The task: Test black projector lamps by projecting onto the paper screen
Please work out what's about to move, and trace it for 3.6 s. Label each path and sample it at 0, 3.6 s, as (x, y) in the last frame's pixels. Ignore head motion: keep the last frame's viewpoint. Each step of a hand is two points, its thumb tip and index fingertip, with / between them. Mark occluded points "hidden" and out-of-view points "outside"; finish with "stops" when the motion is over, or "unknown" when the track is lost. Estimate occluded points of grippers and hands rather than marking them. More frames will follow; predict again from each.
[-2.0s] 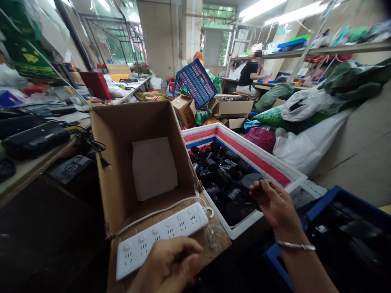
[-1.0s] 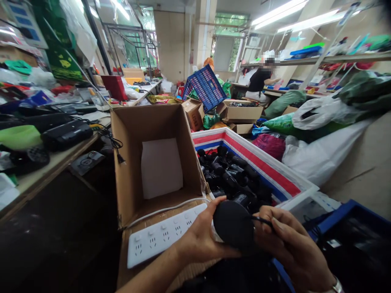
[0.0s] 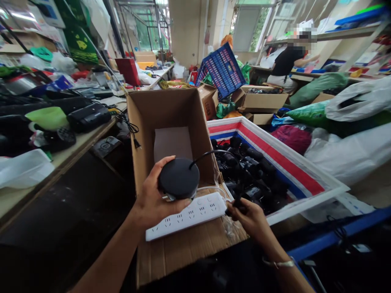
black projector lamp: (179, 179) (216, 210)
left hand: (189, 199)/(175, 160) (212, 244)/(227, 235)
right hand: (228, 205)/(229, 209) (236, 225)/(221, 213)

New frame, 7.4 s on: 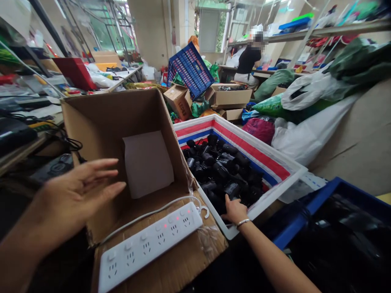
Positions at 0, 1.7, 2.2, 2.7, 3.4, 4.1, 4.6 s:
black projector lamp: hidden (212, 258) (207, 259) (211, 243) (188, 232) (148, 197) (147, 204)

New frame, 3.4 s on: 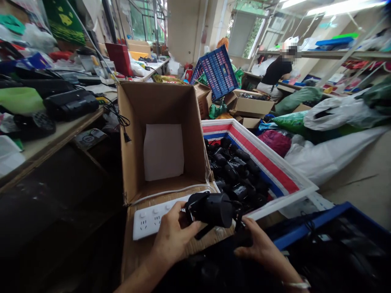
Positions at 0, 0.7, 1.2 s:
black projector lamp: (211, 209) (184, 174) (179, 180)
left hand: (201, 220)/(198, 211) (164, 190)/(153, 182) (160, 192)/(153, 185)
right hand: (234, 245)/(234, 215) (212, 192)/(213, 197) (204, 199)/(204, 201)

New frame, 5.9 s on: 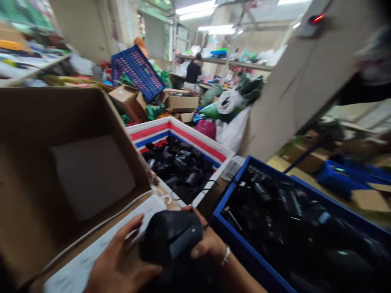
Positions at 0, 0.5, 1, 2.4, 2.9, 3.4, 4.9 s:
black projector lamp: (172, 243) (178, 239) (169, 260) hidden hidden hidden hidden
black projector lamp: hidden hidden hidden hidden (174, 156) (187, 205) (170, 209)
left hand: (158, 262)/(144, 223) (171, 268)/(156, 226) (170, 281)/(161, 229) unknown
right hand: (195, 267)/(184, 214) (195, 262)/(181, 237) (192, 285)/(176, 232) (184, 169)/(186, 166) (185, 139)/(186, 141) (208, 163)/(202, 169) (170, 220)/(179, 194)

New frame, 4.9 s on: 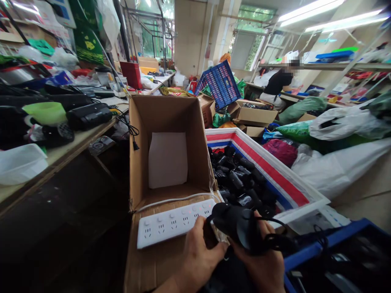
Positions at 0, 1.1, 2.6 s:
black projector lamp: (237, 225) (184, 192) (197, 195)
left hand: (227, 241)/(216, 233) (169, 205)/(160, 198) (176, 205)/(168, 194)
right hand: (232, 237)/(247, 216) (209, 205)/(207, 204) (214, 214)/(209, 207)

